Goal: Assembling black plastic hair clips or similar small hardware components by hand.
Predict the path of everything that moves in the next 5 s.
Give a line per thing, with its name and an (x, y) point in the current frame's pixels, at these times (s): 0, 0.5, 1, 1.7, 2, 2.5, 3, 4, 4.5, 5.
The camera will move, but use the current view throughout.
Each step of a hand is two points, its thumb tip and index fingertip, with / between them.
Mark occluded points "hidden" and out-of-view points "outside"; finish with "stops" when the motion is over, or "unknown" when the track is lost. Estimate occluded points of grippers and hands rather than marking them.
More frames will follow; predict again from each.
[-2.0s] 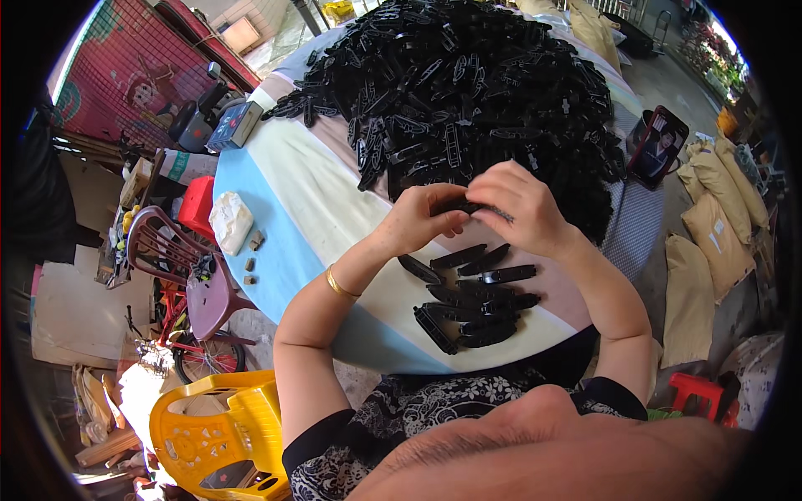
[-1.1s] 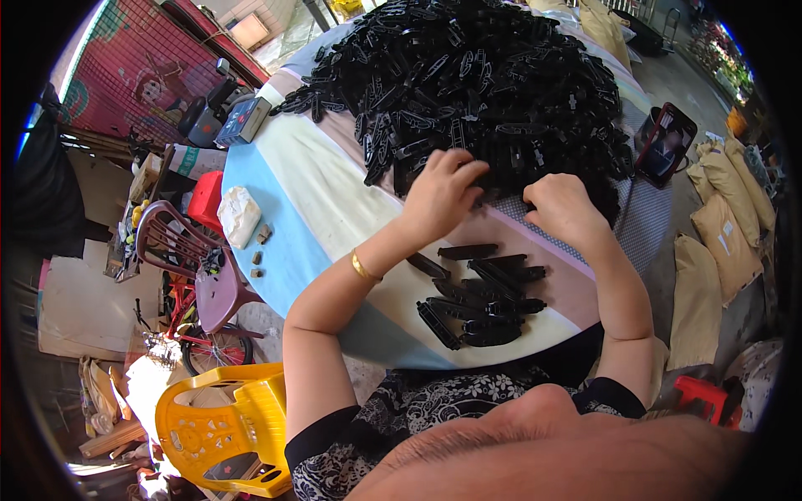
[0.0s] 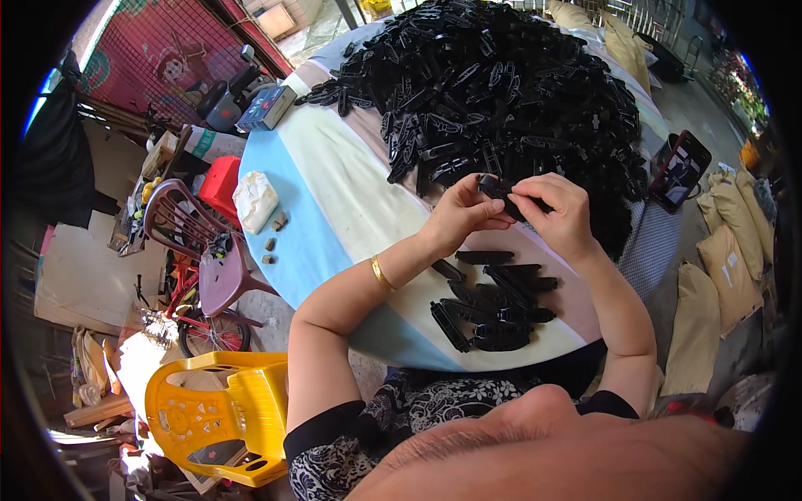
black plastic hair clip: (504, 194) (501, 193) (509, 235) (555, 299) stops
black plastic hair clip: hidden hidden hidden (461, 168) (484, 179) (482, 213) (492, 205) (489, 275) stops
left hand: (498, 204)/(502, 186) (490, 194)/(493, 183) (503, 248)/(516, 224) (453, 178)/(449, 162) (482, 189)/(479, 174) (486, 189)/(489, 206) (485, 226)/(495, 199) (449, 193)/(446, 163) (490, 199)/(495, 191) (492, 205)/(493, 183)
right hand: (518, 195)/(519, 188) (509, 202)/(511, 180) (512, 188)/(501, 174) (514, 191)/(517, 185) (515, 190)/(518, 183) (509, 219)/(501, 213) (497, 220)/(498, 200) (491, 225)/(490, 217) (508, 191)/(518, 188) (509, 200)/(511, 194)

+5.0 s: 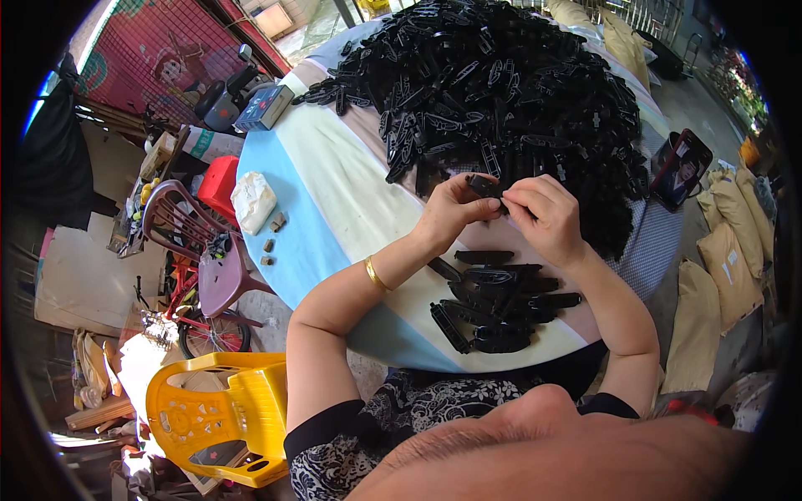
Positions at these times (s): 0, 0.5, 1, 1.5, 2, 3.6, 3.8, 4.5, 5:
black plastic hair clip: (486, 189) (485, 212) (502, 209) (520, 298) (520, 298) (520, 298) (520, 298) hidden hidden
black plastic hair clip: hidden hidden hidden hidden (451, 151) (486, 207) (499, 203) (506, 268) (516, 273)
left hand: (492, 205)/(493, 183) (484, 192)/(498, 200) (491, 226)/(496, 203) (467, 187)/(465, 176) (444, 166)/(442, 143) (486, 192)/(492, 207) (489, 204)/(492, 204) (502, 279)/(517, 249) (432, 176)/(418, 146)
right hand: (509, 200)/(511, 194) (516, 210)/(506, 204) (502, 221)/(501, 196) (483, 230)/(473, 212) (505, 203)/(502, 193) (519, 210)/(509, 203) (515, 210)/(506, 202) (508, 212)/(505, 193) (503, 215)/(507, 209)

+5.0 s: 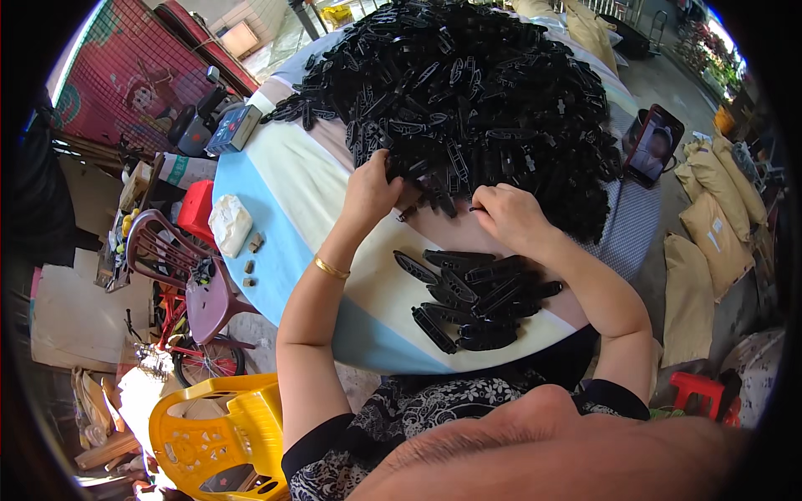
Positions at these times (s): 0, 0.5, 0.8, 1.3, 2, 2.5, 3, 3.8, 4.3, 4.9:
black plastic hair clip: hidden (466, 195) (460, 192) (455, 204) (455, 206) (474, 208) (537, 331) stops
left hand: (401, 181)/(385, 153) (457, 201)/(459, 179) (459, 201)/(460, 179) (449, 180)/(464, 190) (461, 219)/(467, 205) (465, 229)/(476, 202) (464, 226)/(461, 215) (442, 197)/(447, 174) (458, 200)/(459, 176) (461, 199)/(459, 177)
right hand: (476, 212)/(479, 205) (478, 193)/(493, 188) (481, 194)/(479, 188) (487, 194)/(482, 187) (482, 214)/(472, 203) (479, 217)/(470, 196) (425, 230)/(402, 215) (477, 193)/(478, 183) (483, 192)/(486, 185) (479, 202)/(477, 191)

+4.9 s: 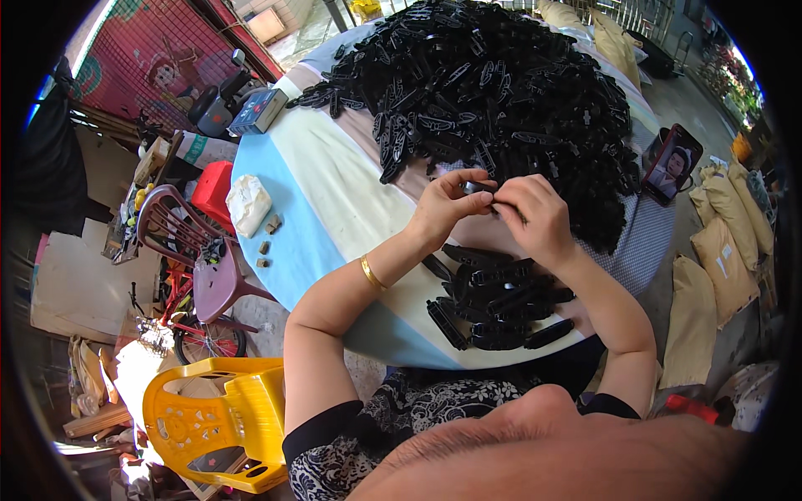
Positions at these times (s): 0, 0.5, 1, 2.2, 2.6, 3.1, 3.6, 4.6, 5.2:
black plastic hair clip: (489, 194) (489, 220) (480, 242) stops
black plastic hair clip: hidden hidden (474, 181) (483, 189) (490, 201) (487, 304) stops
black plastic hair clip: hidden hidden hidden hidden hidden hidden (425, 158) (476, 183) (473, 201)
left hand: (485, 198)/(484, 177) (483, 226)/(491, 208) (473, 199)/(482, 179) (488, 196)/(489, 180) (491, 213)/(494, 188) (499, 249)/(497, 220) (426, 181)/(418, 158) (478, 194)/(482, 181) (473, 179)/(482, 192)
right hand: (502, 203)/(502, 192) (499, 201)/(497, 192) (492, 223)/(493, 213) (505, 205)/(504, 199) (492, 216)/(490, 198) (450, 209)/(432, 178) (491, 215)/(485, 207) (499, 190)/(499, 185) (505, 201)/(494, 193)

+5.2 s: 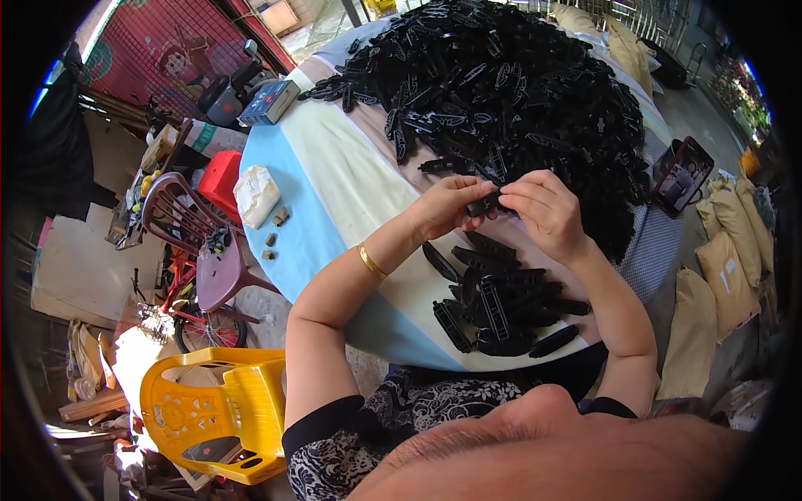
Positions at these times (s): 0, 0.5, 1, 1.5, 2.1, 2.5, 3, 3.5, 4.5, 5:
black plastic hair clip: (485, 203) (480, 207) (491, 195) (499, 258) hidden hidden hidden hidden hidden hidden
black plastic hair clip: hidden hidden hidden hidden (473, 169) (496, 187) (493, 206) (502, 202) (495, 278) (495, 278)
left hand: (485, 181)/(494, 194) (483, 183)/(487, 204) (485, 211)/(488, 193) (496, 273)/(511, 244) (478, 183)/(475, 160) (493, 201)/(493, 180) (486, 185)/(501, 193) (492, 218)/(497, 199) (504, 207)/(523, 196) (506, 184)/(517, 170)
right hand: (517, 205)/(506, 196) (514, 211)/(505, 202) (504, 208)/(504, 187) (519, 201)/(513, 186) (513, 195)/(510, 182) (511, 194)/(514, 185) (512, 206)/(512, 194) (508, 214)/(504, 192) (539, 210)/(543, 207) (530, 186)/(539, 179)

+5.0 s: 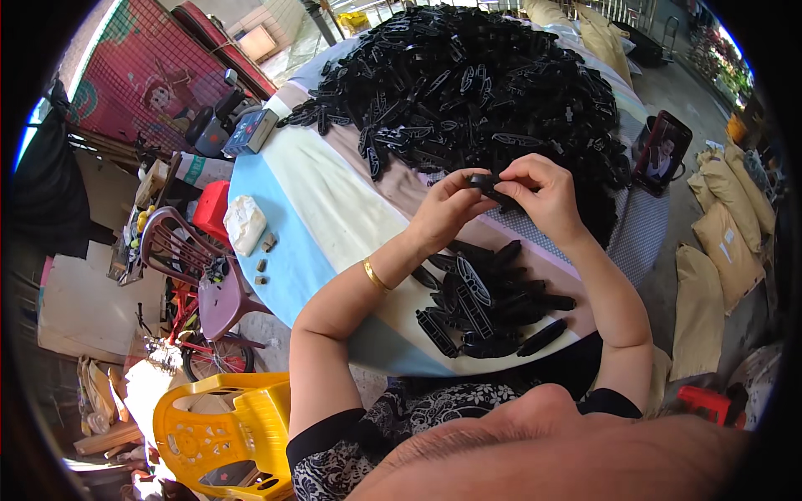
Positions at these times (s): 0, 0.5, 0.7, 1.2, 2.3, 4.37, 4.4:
black plastic hair clip: (491, 189) (483, 184) (479, 184) (486, 194) (466, 235) stops
left hand: (476, 187)/(486, 172) (471, 186)/(479, 168) (478, 190)/(479, 168) (482, 202)/(479, 166) (443, 160)/(444, 144) (453, 164)/(467, 155) (454, 165)/(468, 157)
right hand: (499, 186)/(507, 178) (504, 190)/(501, 186) (498, 200)/(497, 189) (490, 210)/(486, 186) (518, 178)/(519, 159) (505, 177)/(501, 172) (501, 180)/(498, 176)

